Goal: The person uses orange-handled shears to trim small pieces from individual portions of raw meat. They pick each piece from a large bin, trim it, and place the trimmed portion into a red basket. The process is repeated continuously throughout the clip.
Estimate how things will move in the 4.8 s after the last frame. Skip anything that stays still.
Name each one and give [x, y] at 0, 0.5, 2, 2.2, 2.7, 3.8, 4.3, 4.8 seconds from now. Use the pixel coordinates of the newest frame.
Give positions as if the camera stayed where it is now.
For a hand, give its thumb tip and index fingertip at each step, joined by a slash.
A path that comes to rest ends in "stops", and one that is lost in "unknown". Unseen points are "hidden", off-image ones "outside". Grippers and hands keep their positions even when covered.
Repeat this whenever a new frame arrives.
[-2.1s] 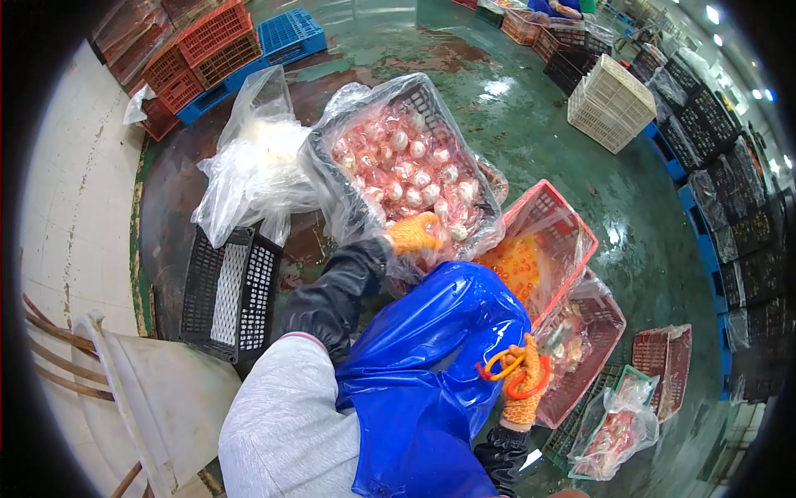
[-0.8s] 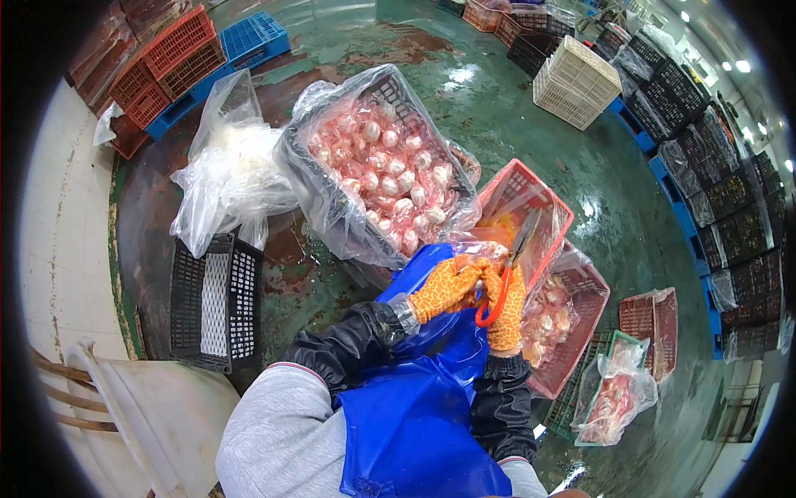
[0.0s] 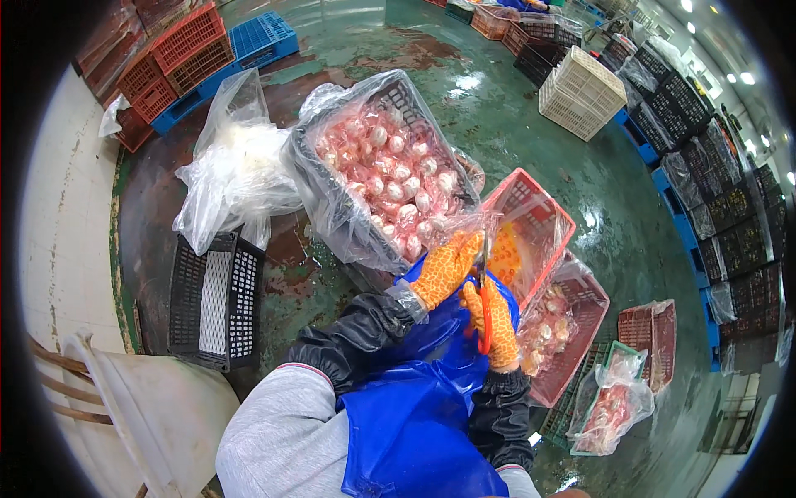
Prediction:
orange-handled shears: [484, 289] [488, 294] [524, 328] [489, 278] [509, 296] [478, 305] [482, 292] [487, 294]
plastic-wrapped egg: hidden hidden [436, 196] [470, 239] [496, 284] [466, 236] [472, 235] [476, 240]
left hand: [472, 246]/[473, 235] [478, 236]/[480, 244] [417, 194]/[423, 188] [443, 227]/[451, 223] [484, 245]/[492, 254] [466, 237]/[474, 246] [470, 241]/[475, 252] [480, 240]/[480, 242]
right hand: [468, 290]/[469, 278] [507, 281]/[465, 287] [524, 323]/[531, 305] [493, 282]/[506, 255] [494, 294]/[500, 276] [460, 297]/[475, 277] [469, 294]/[470, 286] [508, 278]/[467, 283]

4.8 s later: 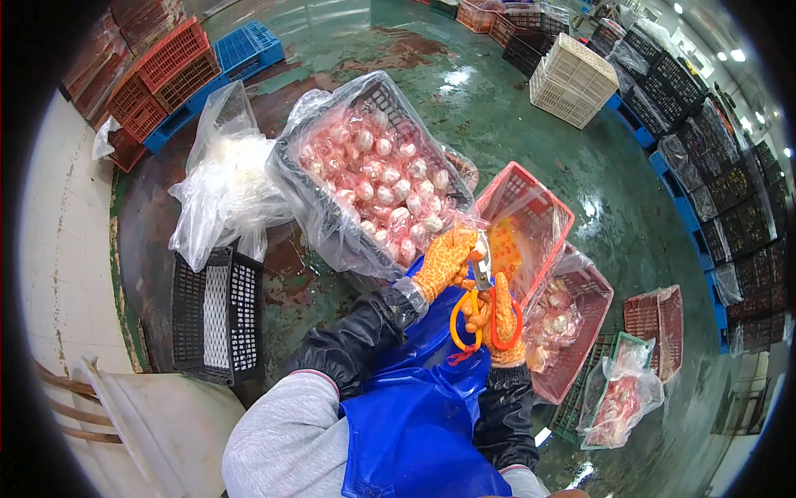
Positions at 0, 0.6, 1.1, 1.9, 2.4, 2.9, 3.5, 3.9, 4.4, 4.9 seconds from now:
orange-handled shears: [485, 295] [492, 295] [511, 296] [498, 306] [506, 317] [511, 326] [511, 328] [513, 358] stops
plastic-wrapped egg: [471, 240] [473, 224] [496, 225] [524, 203] hidden hidden hidden hidden hidden hidden
left hand: [475, 240]/[475, 242] [481, 233]/[477, 242] [498, 229]/[501, 235] [534, 224]/[530, 217] [463, 193]/[453, 172] [389, 169]/[385, 157] [400, 160]/[381, 145] [366, 160]/[364, 152] [383, 220]/[384, 217] [365, 195]/[364, 185]
right hand: [505, 278]/[464, 285] [484, 276]/[470, 286] [522, 285]/[490, 288] [509, 294]/[482, 290] [523, 301]/[498, 290] [527, 311]/[504, 298] [528, 315]/[506, 304] [531, 347]/[513, 331] stops

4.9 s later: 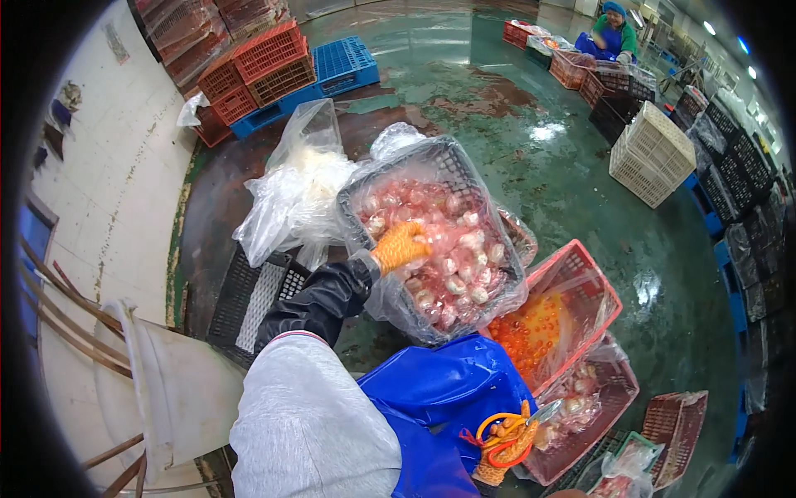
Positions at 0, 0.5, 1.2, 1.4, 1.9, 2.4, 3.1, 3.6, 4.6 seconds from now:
orange-handled shears: [519, 432] [502, 417] [486, 365] [482, 362] [491, 375] [503, 370] [512, 368] [552, 443] [540, 460]
plastic-wrapped egg: [435, 235] [423, 239] [485, 272] [497, 284] [516, 294] [517, 309] [519, 316] [565, 419] hidden
left hand: [424, 247]/[425, 237] [409, 219]/[420, 222] [467, 260]/[489, 255] [478, 277]/[496, 274] [509, 309]/[508, 314] [512, 303]/[519, 307] [523, 314]/[521, 314] [525, 308]/[523, 301] [495, 337]/[488, 334]
right hand: [537, 425]/[526, 406] [519, 408]/[504, 389] [468, 360]/[488, 344] [465, 356]/[490, 340] [476, 359]/[489, 359] [521, 358]/[491, 359] [514, 355]/[502, 362] [560, 440]/[555, 425] [540, 453]/[543, 444]

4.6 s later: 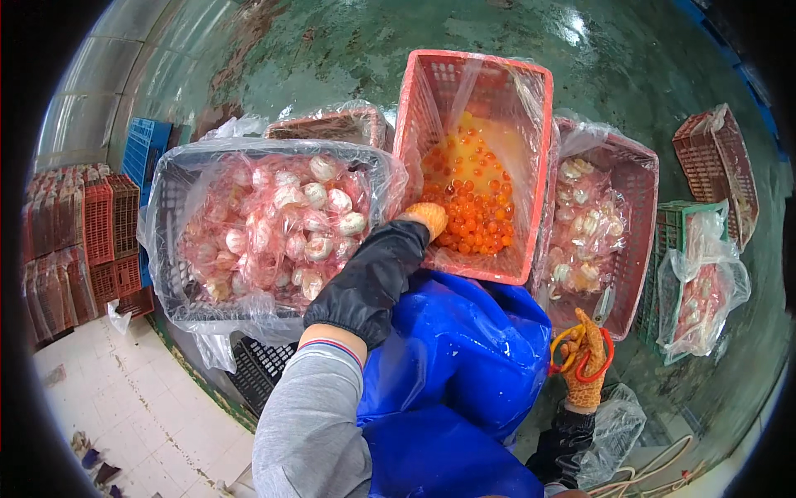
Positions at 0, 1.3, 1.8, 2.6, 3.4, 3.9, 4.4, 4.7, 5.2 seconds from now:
orange-handled shears: [590, 340] [583, 361] [567, 336] [455, 317] [431, 353] [432, 354] [432, 365] [433, 339] [442, 334]
plastic-wrapped egg: hidden hidden [261, 219] [403, 357] [358, 243] [378, 281] [387, 261] [383, 249] [382, 253]
left hand: [444, 218]/[438, 219] [446, 243]/[437, 231] [270, 226]/[255, 206] [350, 363]/[401, 331] [328, 246]/[341, 222] [359, 284]/[377, 257] [357, 245]/[388, 253] [355, 234]/[385, 235] [378, 258]/[382, 228]
right hand: [583, 334]/[581, 314] [589, 351]/[586, 332] [578, 328]/[567, 310] [434, 334]/[428, 300] [405, 366]/[428, 318] [400, 366]/[414, 329] [420, 366]/[411, 357] [441, 318]/[396, 331] [454, 321]/[407, 332]

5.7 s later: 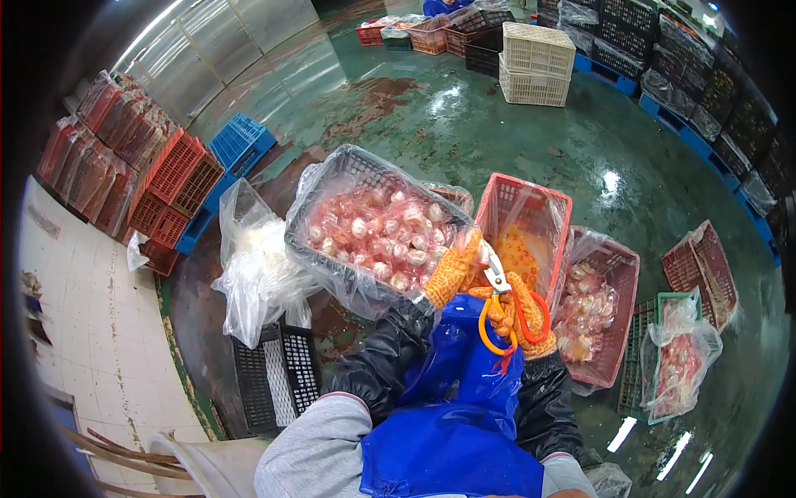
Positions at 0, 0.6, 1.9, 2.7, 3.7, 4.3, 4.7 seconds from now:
orange-handled shears: [504, 294] [507, 284] [506, 294] [505, 292] [480, 321] [484, 319] [488, 302]
plastic-wrapped egg: hidden hidden [403, 232] [473, 281] [463, 256] [462, 266] [467, 248]
left hand: [473, 242]/[483, 244] [498, 235]/[497, 245] [393, 226]/[397, 224] [483, 283]/[487, 279] [454, 260]/[460, 256] [457, 258]/[464, 266] [472, 248]/[465, 252]
right hand: [521, 276]/[480, 291] [531, 266]/[494, 268] [502, 300]/[514, 274] [504, 283]/[505, 269] [460, 322]/[471, 305] [494, 303]/[468, 311] [502, 279]/[475, 294]

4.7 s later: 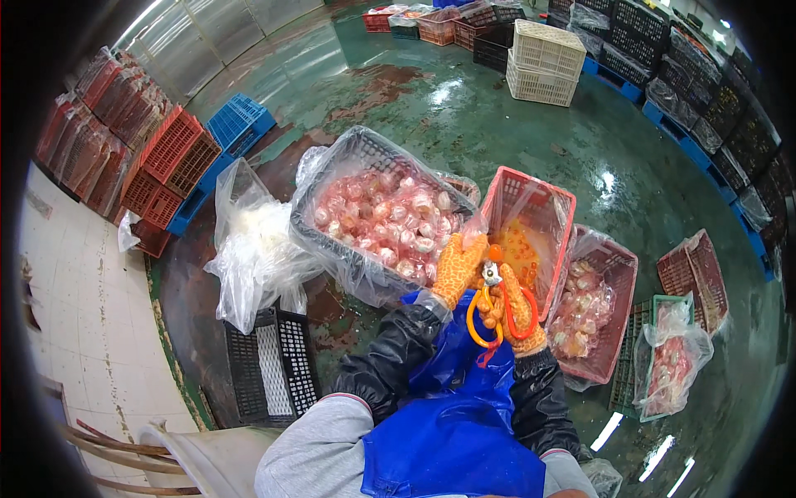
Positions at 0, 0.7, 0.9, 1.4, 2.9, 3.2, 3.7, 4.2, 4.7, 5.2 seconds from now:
orange-handled shears: [496, 294] [564, 328] [562, 332] [519, 282] [484, 314] [486, 306] [494, 307] [494, 289] [498, 286] [492, 279]
plastic-wrapped egg: hidden hidden [393, 197] [480, 287] [477, 252] [482, 252] [475, 249] [478, 239] [481, 238] [476, 229]
left hand: [480, 240]/[471, 243] [423, 202]/[398, 180] [419, 206]/[408, 191] [461, 294]/[476, 273] [463, 251]/[470, 256] [469, 252]/[477, 256] [461, 241]/[474, 252] [484, 245]/[471, 244] [494, 238]/[485, 248] [484, 232]/[488, 241]
right hand: [511, 271]/[483, 286] [558, 323]/[556, 311] [561, 322]/[555, 312] [512, 282]/[499, 275] [465, 315]/[472, 302] [467, 304]/[479, 286] [502, 289]/[478, 302] [486, 276]/[479, 290] [491, 283]/[487, 287] [481, 281]/[495, 275]

